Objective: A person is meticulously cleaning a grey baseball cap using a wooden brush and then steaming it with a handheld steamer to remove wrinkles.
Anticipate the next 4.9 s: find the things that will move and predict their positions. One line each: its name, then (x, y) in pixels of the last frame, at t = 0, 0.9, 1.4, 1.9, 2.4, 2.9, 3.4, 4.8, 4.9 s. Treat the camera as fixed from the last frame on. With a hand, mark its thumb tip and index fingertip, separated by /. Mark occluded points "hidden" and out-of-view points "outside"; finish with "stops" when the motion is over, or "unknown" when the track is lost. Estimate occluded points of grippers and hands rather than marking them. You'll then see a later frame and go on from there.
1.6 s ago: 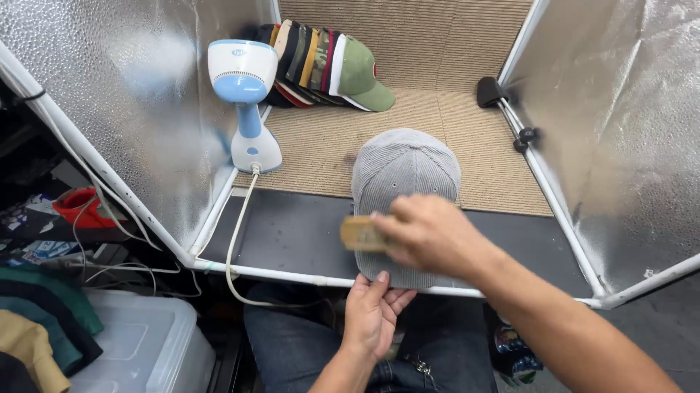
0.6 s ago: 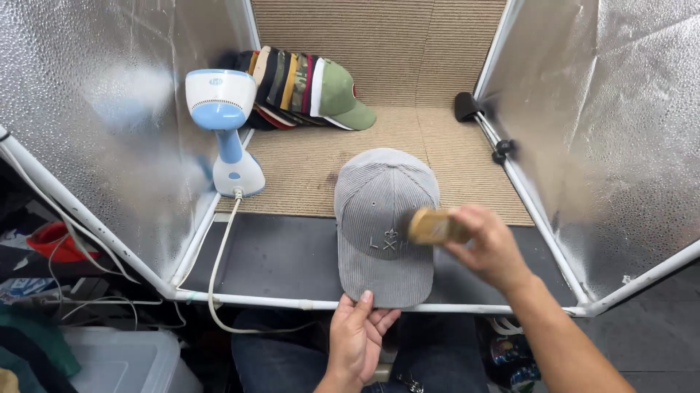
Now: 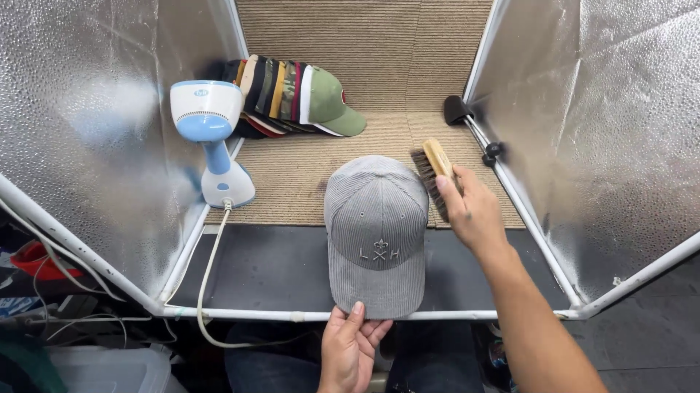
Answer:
wooden brush with dark bristles: (436, 178) (446, 219) (414, 178) (421, 172) (443, 220) (394, 163) (424, 147) (386, 158) (350, 153)
left hand: (357, 304)/(361, 297) (398, 216)/(377, 187) (393, 218)/(373, 191) (393, 221)/(371, 191) (391, 220)/(369, 190) (390, 223)/(368, 193) (387, 187)/(366, 164) (385, 166)/(389, 157) (355, 154)/(355, 150)
right hand: (443, 180)/(447, 172) (446, 212)/(445, 219) (420, 176)/(420, 159) (418, 162)/(417, 170) (446, 208)/(444, 213) (398, 157)/(396, 156) (423, 147)/(447, 138) (369, 228)/(390, 193) (369, 229)/(388, 194)

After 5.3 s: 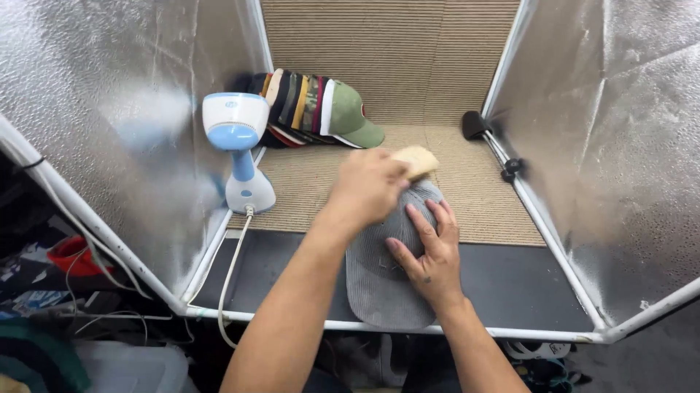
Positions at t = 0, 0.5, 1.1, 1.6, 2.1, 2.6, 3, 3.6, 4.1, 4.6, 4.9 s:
wooden brush with dark bristles: (404, 167) (339, 200) (348, 200) (347, 168) (426, 174) (361, 161) (380, 163) (381, 167) (373, 170) (339, 205) (331, 224)
left hand: (408, 180)/(407, 169) (333, 201)/(325, 194) (348, 203)/(340, 189) (354, 176)/(352, 167) (428, 176)/(428, 174) (362, 157)/(365, 152) (384, 157)/(385, 154) (380, 161)/(384, 157) (369, 170)/(373, 164) (335, 208)/(327, 195) (322, 227)/(318, 215)

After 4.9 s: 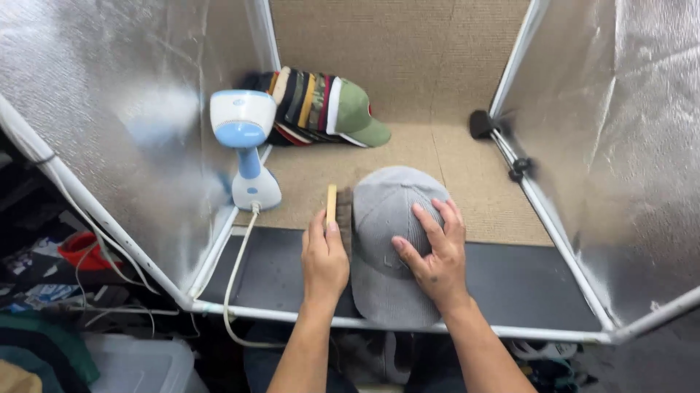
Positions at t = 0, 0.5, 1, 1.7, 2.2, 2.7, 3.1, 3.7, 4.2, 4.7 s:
wooden brush with dark bristles: (337, 218) (337, 214) (373, 170) (375, 166) (382, 165) (340, 227) (420, 229) (460, 208) (421, 166) (425, 176)
left hand: (329, 220)/(325, 209) (339, 212)/(334, 203) (376, 180)/(375, 173) (381, 161)/(369, 168) (379, 173)/(383, 162) (337, 234)/(332, 224) (421, 238)/(414, 222) (431, 238)/(409, 207) (433, 236)/(403, 206) (432, 235)/(394, 202)
right hand: (393, 241)/(415, 208) (393, 241)/(416, 207) (384, 246)/(419, 204) (388, 250)/(406, 216) (388, 249)/(407, 216) (387, 249)/(409, 215) (419, 247)/(411, 214) (436, 192)/(437, 193) (423, 154)/(420, 158) (431, 172)/(425, 161)

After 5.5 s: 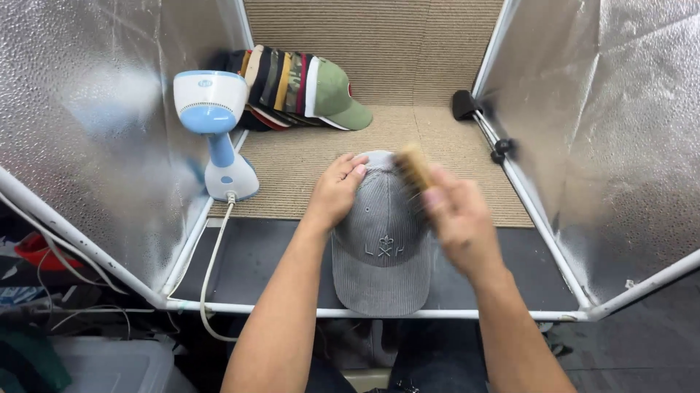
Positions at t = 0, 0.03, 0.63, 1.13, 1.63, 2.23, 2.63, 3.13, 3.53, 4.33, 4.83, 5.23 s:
grey corduroy baseball cap: (381, 233) (381, 234) (383, 234) (381, 234) (384, 233) (384, 232) (385, 233) (384, 229) (386, 219) (381, 165) (380, 177) (375, 171)
wooden brush with dark bristles: (418, 178) (401, 188) (444, 204) (395, 217) (470, 233) (428, 170) (408, 167) (442, 207) (460, 188) (467, 179) stops
left hand: (362, 168)/(365, 159) (362, 168)/(366, 159) (356, 168)/(361, 160) (358, 168)/(360, 163) (357, 170)/(363, 160) (354, 166)/(360, 160) (352, 169)/(362, 160) (350, 167)/(356, 158) (340, 169)/(335, 173) (330, 153)/(323, 158) (357, 238)/(351, 238) (356, 230)/(352, 236)
right hand: (429, 195)/(431, 173) (413, 208)/(416, 181) (448, 196)/(443, 187) (399, 245)/(406, 213) (478, 255)/(487, 230) (438, 161)/(437, 160) (417, 162)/(411, 151) (429, 178)/(426, 201) (473, 180)/(477, 189) (419, 129)/(408, 143) (395, 117)/(387, 126) (382, 114)/(375, 131)

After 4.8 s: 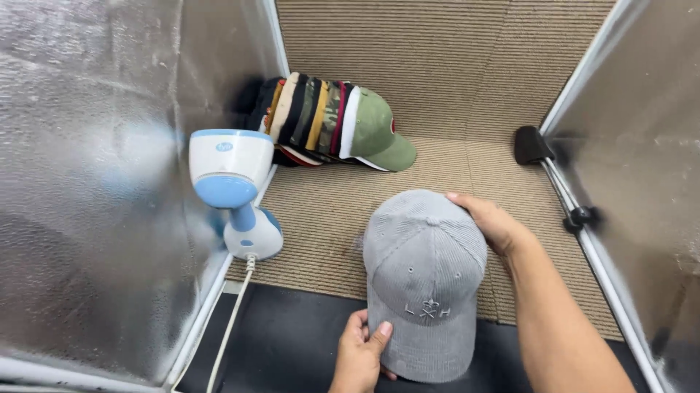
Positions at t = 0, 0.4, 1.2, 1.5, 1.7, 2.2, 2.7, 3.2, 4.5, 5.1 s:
grey corduroy baseball cap: (424, 285) (418, 290) (429, 271) (429, 271) (425, 275) (427, 268) (427, 266) stops
white and blue handheld steamer: (238, 203) (238, 203) (248, 189) (302, 181) (344, 163) (374, 143) (425, 143) (339, 150) (325, 158) (420, 147)
left hand: (388, 324)/(380, 317) (387, 319)/(382, 321) (259, 193)/(231, 181) (325, 178)/(303, 146) (358, 165)/(344, 136) (389, 172)/(381, 163) (455, 175)/(449, 168) (360, 175)/(353, 163) (349, 183)/(339, 174) (446, 169)/(443, 171)
right hand: (448, 195)/(436, 196) (433, 197)/(421, 207) (478, 365)/(486, 343) (448, 333)/(455, 298) (422, 292)/(443, 233) stops

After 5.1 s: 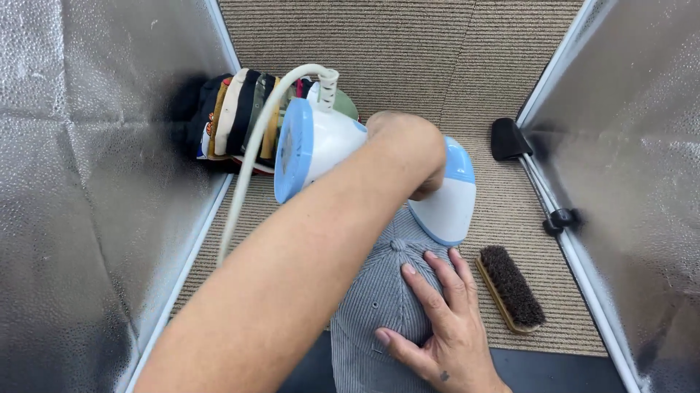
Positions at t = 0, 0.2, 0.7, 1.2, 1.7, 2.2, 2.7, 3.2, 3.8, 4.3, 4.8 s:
grey corduroy baseball cap: (388, 303) (386, 302) (388, 312) (386, 310) (385, 309) (386, 316) (388, 311) (383, 313) (383, 312) (379, 321) (388, 327)
white and blue handheld steamer: (377, 166) (339, 163) (295, 166) (337, 157) (306, 164) (282, 173) (257, 331) (271, 300) (250, 302) (296, 219) (275, 297)
left hand: (410, 190)/(408, 189) (360, 186)/(355, 188) (323, 200)/(313, 187) (353, 190)/(340, 187) (334, 195)/(323, 183) (309, 197)/(308, 191) (294, 319)/(287, 306) (303, 286)/(299, 277) (281, 300)/(285, 274) (324, 228)/(325, 210) (291, 288)/(290, 260)
right hand: (383, 334)/(408, 270) (383, 335)/(408, 270) (381, 333)/(407, 269) (384, 333)/(410, 269) (383, 329)/(407, 267) (393, 323)/(413, 262) (403, 254)/(416, 219) (399, 255)/(408, 227) (401, 256)/(409, 227) (408, 243)/(401, 228) (409, 239)/(405, 227)

